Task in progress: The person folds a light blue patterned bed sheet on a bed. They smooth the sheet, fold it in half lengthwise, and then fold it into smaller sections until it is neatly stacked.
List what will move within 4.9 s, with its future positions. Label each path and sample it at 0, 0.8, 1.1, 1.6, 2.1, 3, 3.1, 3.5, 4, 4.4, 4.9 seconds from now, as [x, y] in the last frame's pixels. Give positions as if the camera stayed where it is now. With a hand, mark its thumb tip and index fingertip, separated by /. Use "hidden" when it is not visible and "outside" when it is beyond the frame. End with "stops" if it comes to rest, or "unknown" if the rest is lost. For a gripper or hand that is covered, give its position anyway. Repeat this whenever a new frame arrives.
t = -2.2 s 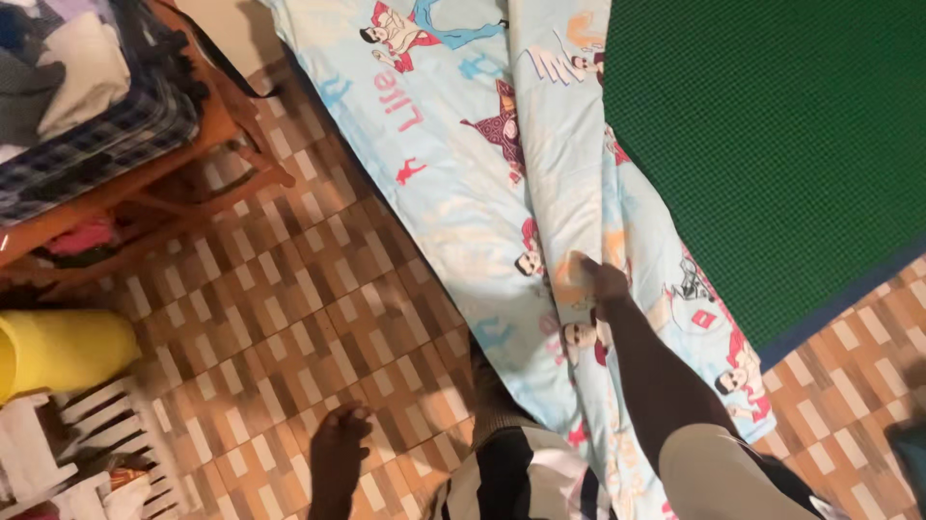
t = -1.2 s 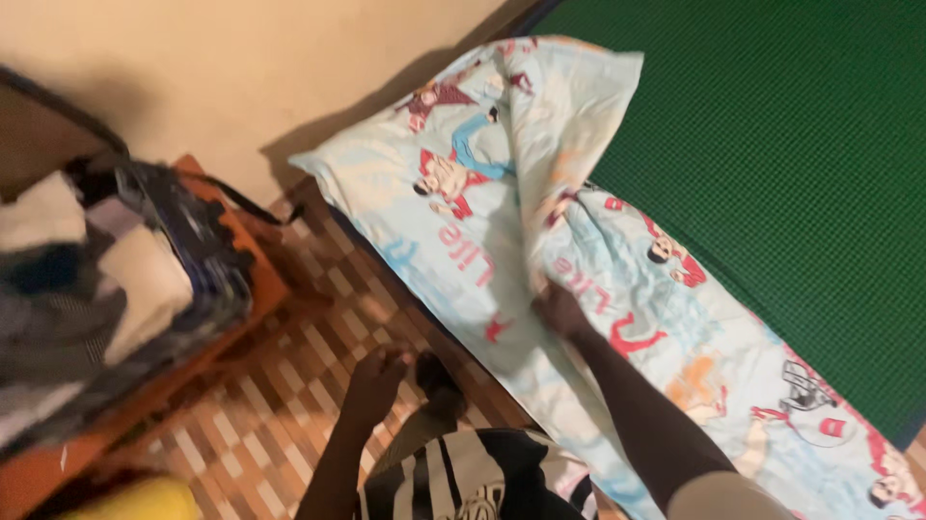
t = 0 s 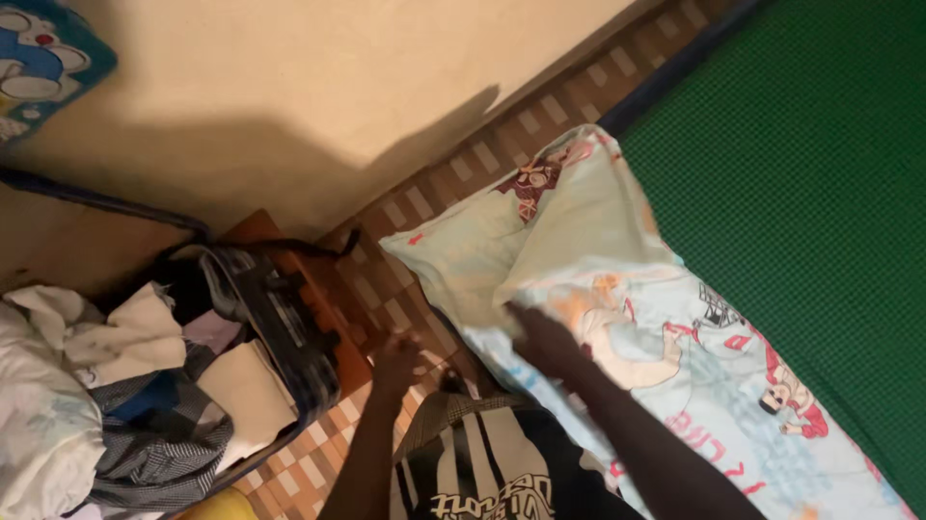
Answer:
light blue patterned bed sheet: [666, 368] [656, 372] [639, 327] [627, 323] [641, 354] [649, 383] [646, 386] [637, 398] [630, 352] [605, 378] [564, 342]
left hand: [401, 337]/[411, 333] [393, 218]/[403, 229] [403, 177]/[402, 166] [419, 142]/[432, 149] [416, 135]/[436, 151] [419, 113]/[444, 125] [418, 112]/[444, 124] [447, 110]/[473, 120] [423, 97]/[450, 100] [362, 165]/[374, 177] [411, 127]/[427, 152]
right hand: [521, 341]/[522, 303] [506, 180]/[517, 188] [464, 104]/[490, 96] [403, 125]/[411, 124] [504, 263]/[483, 272] [576, 387]/[566, 388] [550, 387]/[544, 386] [598, 380]/[599, 375] [618, 373]/[619, 366] [469, 387]/[481, 404] [394, 185]/[428, 161]

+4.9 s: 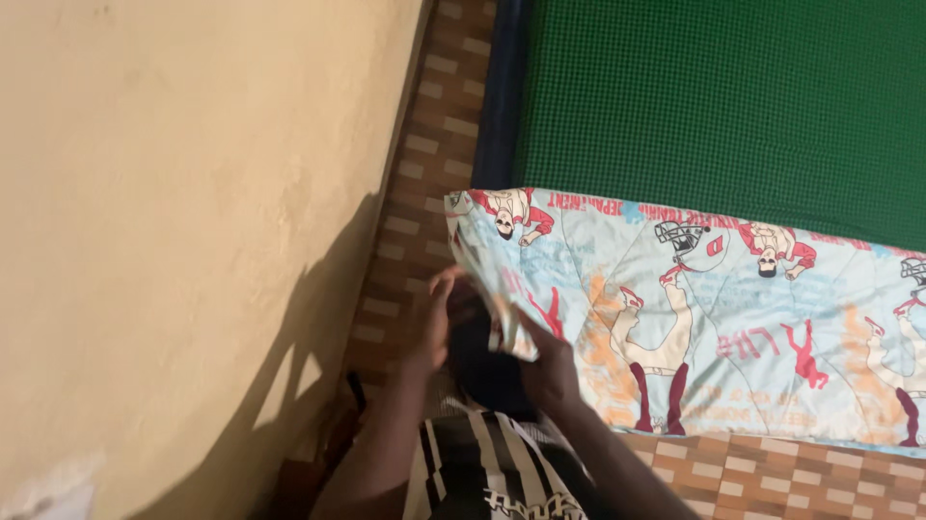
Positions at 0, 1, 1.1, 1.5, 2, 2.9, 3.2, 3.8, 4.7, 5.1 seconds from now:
light blue patterned bed sheet: [723, 318] [682, 306] [682, 307] [675, 316] [673, 315] [696, 325] [708, 312] [708, 312] [749, 316] [783, 301]
left hand: [447, 279]/[470, 279] [443, 183]/[436, 187] [438, 182]/[431, 186] [409, 182]/[400, 186] [393, 179]/[386, 183] [482, 390]/[440, 348] [552, 382]/[536, 338] [661, 402]/[642, 405] [802, 407]/[798, 386] [807, 379]/[802, 376]
right hand: [516, 358]/[516, 307] [408, 389]/[398, 358] [427, 371]/[424, 348] [513, 391]/[532, 370] [505, 396]/[534, 371] [600, 396]/[598, 377] [693, 430]/[678, 427] [802, 461]/[781, 459] [900, 430]/[894, 426] outside

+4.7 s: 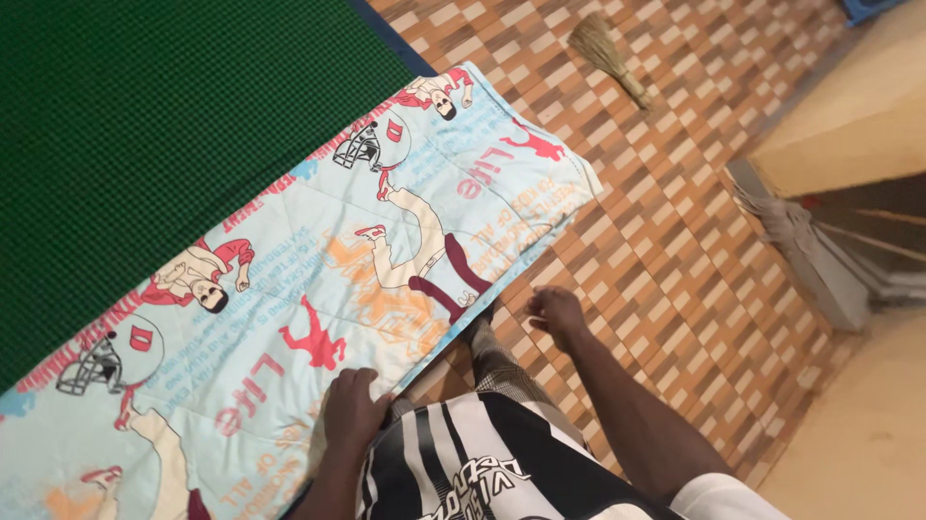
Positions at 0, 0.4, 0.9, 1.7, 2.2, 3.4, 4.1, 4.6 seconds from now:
light blue patterned bed sheet: [253, 368] [266, 325] [251, 287] [340, 207] [346, 178] [363, 102] [363, 126] [346, 123]
left hand: [387, 400]/[371, 380] [391, 352]/[389, 348] [402, 346]/[397, 342] [551, 191]/[517, 166] [540, 134]/[524, 135] [485, 113]/[482, 124] [549, 79]/[530, 61] [498, 121]/[484, 110]
right hand: [537, 298]/[534, 294] [578, 186]/[572, 201] [585, 179]/[586, 179] [609, 121]/[598, 132] [611, 76]/[612, 86] outside [574, 64]/[559, 87] [594, 104]/[588, 113]

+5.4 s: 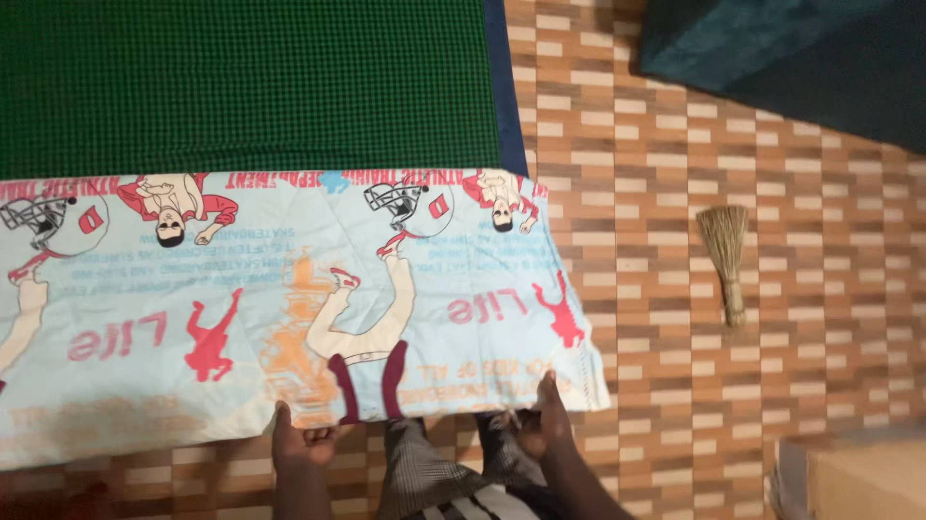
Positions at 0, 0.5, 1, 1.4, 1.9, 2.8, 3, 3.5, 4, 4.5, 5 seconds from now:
light blue patterned bed sheet: [181, 311] [159, 298] [174, 316] [215, 289] outside outside outside outside outside outside outside
left hand: [278, 390]/[302, 382] [195, 362]/[207, 346] [190, 319]/[200, 317] [220, 262]/[225, 261] [210, 326]/[215, 316] outside outside outside outside outside outside
right hand: [556, 372]/[528, 370] [549, 349]/[552, 345] [515, 265]/[524, 263] [512, 234]/[505, 239] [394, 274]/[391, 273] [165, 298]/[163, 307] [113, 296]/[115, 311] [19, 271]/[21, 281] outside outside outside

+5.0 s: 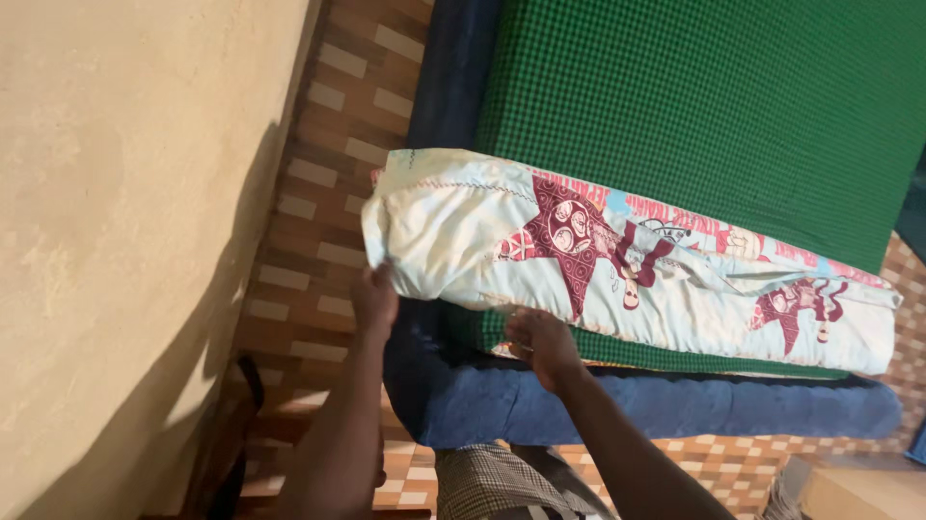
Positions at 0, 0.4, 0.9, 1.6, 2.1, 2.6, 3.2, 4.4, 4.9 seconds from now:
light blue patterned bed sheet: [651, 274] [631, 270] [622, 277] [615, 224] [618, 317] [677, 345] [677, 351] [814, 317] [814, 317]
left hand: [389, 261]/[387, 269] [325, 287]/[332, 293] [325, 302]/[330, 301] [307, 261]/[317, 266] [349, 338]/[332, 334] [536, 383]/[524, 348] [527, 373]/[495, 340] [742, 382]/[739, 352] [766, 374]/[750, 346]
right hand: [523, 315]/[517, 316] [522, 337]/[517, 333] [564, 252]/[569, 239] [513, 240]/[532, 206] [625, 397]/[627, 390] [700, 315]/[706, 293] [696, 308]/[719, 283] [834, 334]/[839, 320] [833, 277]/[828, 270]

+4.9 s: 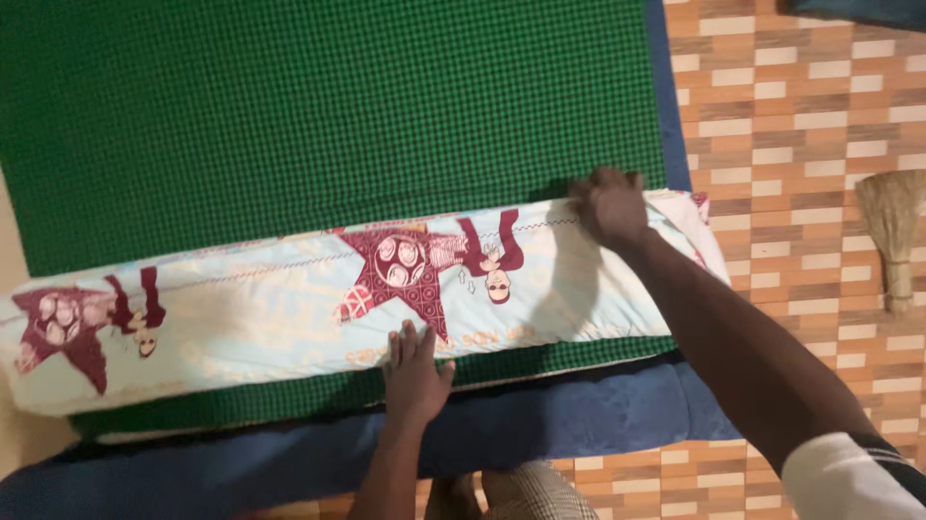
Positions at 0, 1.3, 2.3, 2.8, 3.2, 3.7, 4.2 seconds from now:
light blue patterned bed sheet: [326, 303] [326, 303] [464, 214] [451, 215] [442, 212] [356, 274] [351, 257]
left hand: [450, 361]/[428, 324] [500, 337]/[480, 321] [676, 219]/[659, 177] [685, 159]/[663, 121] [624, 176]/[597, 149] [481, 265]/[470, 234] [446, 251]/[431, 226]
right hand: [576, 207]/[572, 198] [750, 288]/[747, 284] [740, 261]/[726, 266] [713, 214]/[692, 208] [711, 220]/[706, 200] [490, 336]/[499, 299] [470, 242]/[488, 201]

